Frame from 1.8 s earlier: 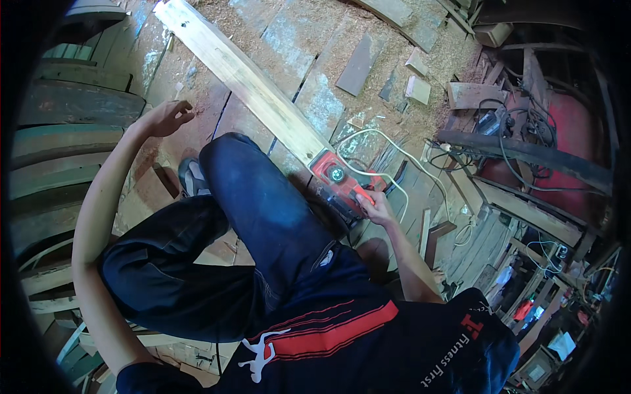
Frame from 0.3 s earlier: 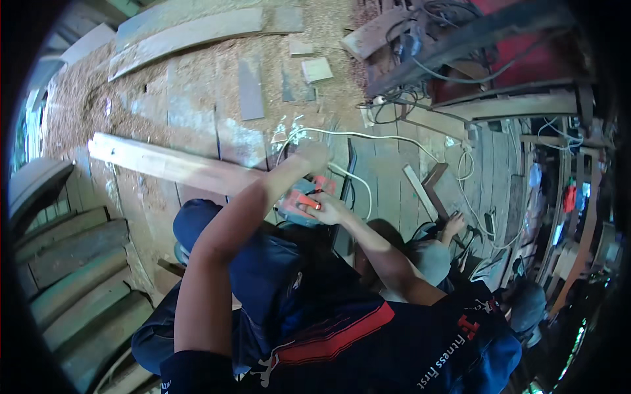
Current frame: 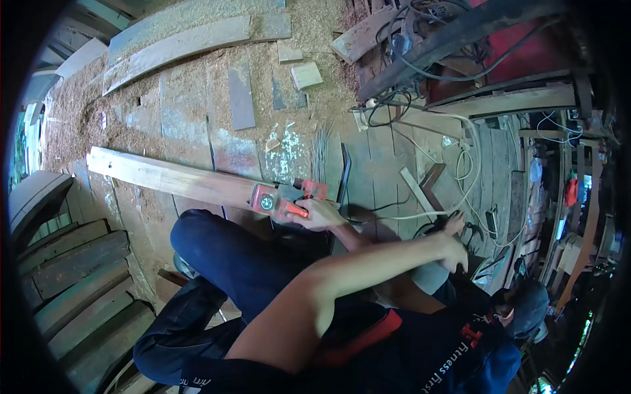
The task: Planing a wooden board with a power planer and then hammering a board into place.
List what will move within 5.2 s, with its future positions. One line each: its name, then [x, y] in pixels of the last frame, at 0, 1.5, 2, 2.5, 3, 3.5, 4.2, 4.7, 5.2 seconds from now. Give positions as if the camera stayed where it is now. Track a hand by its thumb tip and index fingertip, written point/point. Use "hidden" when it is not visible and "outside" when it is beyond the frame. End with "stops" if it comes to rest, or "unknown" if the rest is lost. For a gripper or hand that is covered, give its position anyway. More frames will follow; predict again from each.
red power planer: [286, 204] [301, 205] [300, 206] [298, 205] [293, 205] [292, 205] [298, 207] [295, 207] [286, 203]
white power cord: [471, 177] [416, 186] stops
left hand: [452, 263]/[454, 258] [130, 252]/[132, 250] [130, 248]/[132, 245] [124, 250]/[124, 242] [118, 240]/[119, 231] [120, 210]/[123, 205] [126, 247]/[127, 245] stops
right hand: [291, 216]/[298, 211] [316, 215]/[324, 214] [315, 215]/[321, 214] [308, 219]/[315, 215] [301, 219]/[313, 217] [294, 219]/[306, 216] [311, 214]/[319, 213] [311, 211]/[320, 216] [299, 209]/[311, 215]

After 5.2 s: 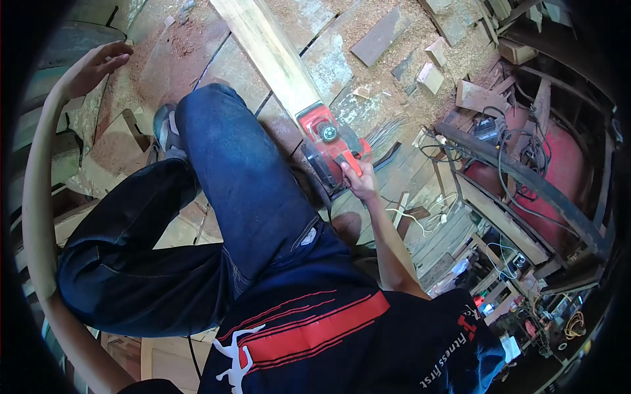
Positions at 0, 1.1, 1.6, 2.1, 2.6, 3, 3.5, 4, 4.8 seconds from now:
red power planer: [333, 148] [315, 120] [313, 109] [305, 95] [296, 75] [293, 68] [283, 54] [270, 35] [252, 11]
left hand: [126, 56]/[129, 53] [180, 54]/[182, 48] [175, 41]/[176, 38] [175, 42]/[174, 40] [172, 32]/[167, 34] [173, 31]/[168, 32] [174, 30]/[171, 30] [173, 28]/[171, 27] [168, 18]/[168, 20]
right hand: [343, 163]/[345, 175] [325, 134]/[325, 148] [322, 121]/[324, 136] [314, 106]/[318, 120] [304, 83]/[308, 101] [301, 74]/[304, 93] [291, 57]/[294, 77] [274, 31]/[281, 52] [252, 2]/[260, 22]

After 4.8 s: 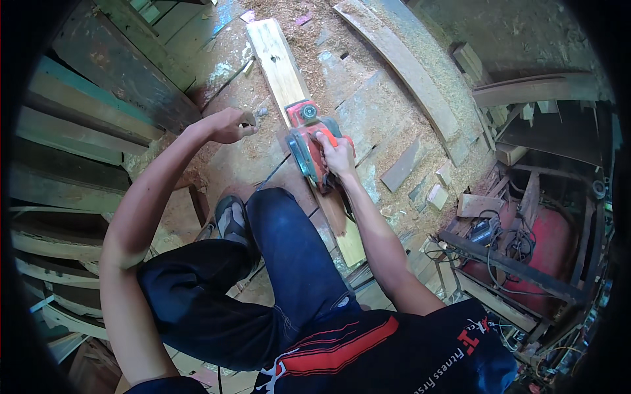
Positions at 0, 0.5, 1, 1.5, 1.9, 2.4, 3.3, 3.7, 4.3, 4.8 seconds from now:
red power planer: [315, 141] [307, 130] [305, 122] [303, 115] [299, 106] [291, 83] [280, 60] [280, 49] [273, 40] [268, 20]
right hand: [317, 134]/[320, 151] [309, 120]/[313, 133] [308, 110]/[310, 125] [305, 97]/[308, 117] [299, 85]/[301, 104] [287, 63]/[290, 75] [280, 35]/[284, 50] [275, 22]/[280, 39] [271, 7]/[270, 21] outside/[265, 5]

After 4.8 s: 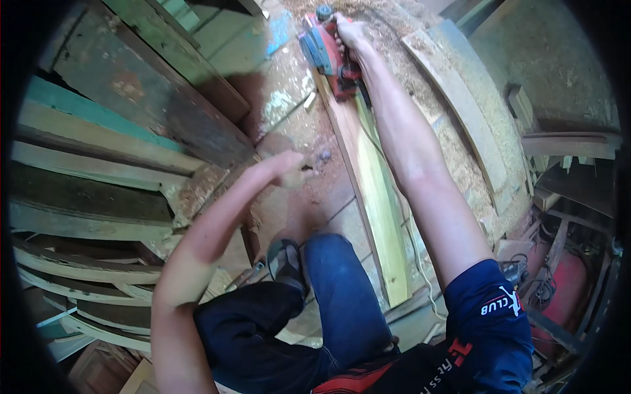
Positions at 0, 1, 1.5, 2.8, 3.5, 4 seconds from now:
red power planer: [330, 51] [437, 202] [430, 229] [411, 162] stops
long pale wooden board: [365, 167] [365, 167] [365, 167] [365, 167] [359, 175] [374, 178]
left hand: [313, 175]/[304, 173] [317, 196]/[307, 189] [311, 211]/[301, 200] [310, 207]/[299, 198] [322, 204]/[312, 195] [310, 162]/[299, 154]
right hand: [329, 17]/[328, 33] [451, 188]/[442, 197] [448, 213]/[437, 221] [422, 142]/[413, 150] [370, 257]/[402, 237] [389, 271]/[421, 253]

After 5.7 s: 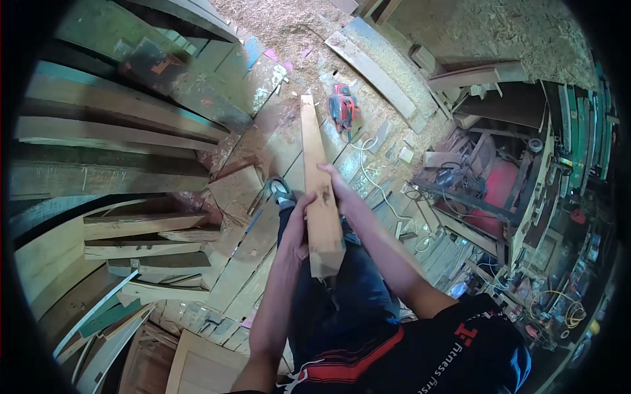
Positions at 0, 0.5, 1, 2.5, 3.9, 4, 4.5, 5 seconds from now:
long pale wooden board: [318, 187] [350, 162] [352, 184] [334, 190] [377, 161] [378, 178] [395, 180] [405, 173]
left hand: [314, 195]/[330, 201] [330, 171]/[354, 179] [347, 208]/[353, 201] [294, 225]/[298, 214] [378, 194]/[364, 166] [391, 198]/[376, 175] [388, 197]/[375, 172] [422, 178]/[419, 126]
right hand: [321, 166]/[310, 181] [363, 134]/[339, 147] [390, 172]/[372, 188] [384, 132]/[370, 146] [391, 178]/[384, 139] [398, 191]/[399, 140] [436, 200]/[429, 140] [441, 194]/[436, 131]

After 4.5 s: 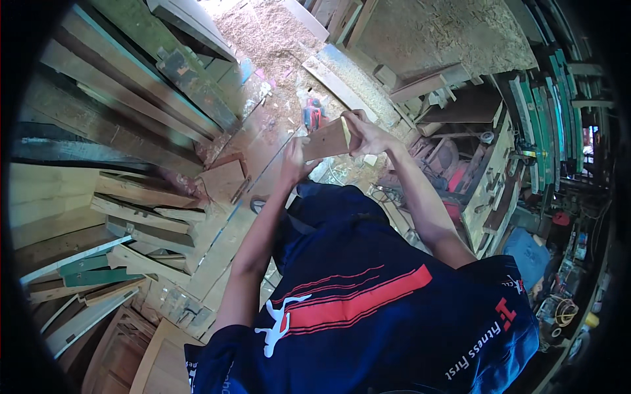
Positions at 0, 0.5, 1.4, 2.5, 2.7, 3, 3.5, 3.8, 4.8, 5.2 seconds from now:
long pale wooden board: [323, 144] [332, 141] [307, 142] [272, 136] [274, 133] [272, 132] [270, 134] [270, 136] [274, 155] [248, 199]
left hand: [321, 159]/[309, 139] [345, 143]/[345, 111] [314, 144]/[312, 119] [272, 127]/[250, 124] [273, 124]/[250, 120] [269, 123]/[248, 120] [266, 121]/[244, 122] [265, 126]/[244, 132] [266, 167]/[230, 162] [257, 211]/[226, 207]
right hand: [354, 156]/[343, 113] [362, 155]/[353, 110] [323, 146]/[322, 117] [286, 120]/[284, 115] [286, 118]/[285, 114] [282, 114]/[283, 112] [292, 119]/[293, 115] [320, 131]/[323, 130] [279, 134]/[261, 118] [256, 192]/[235, 175]

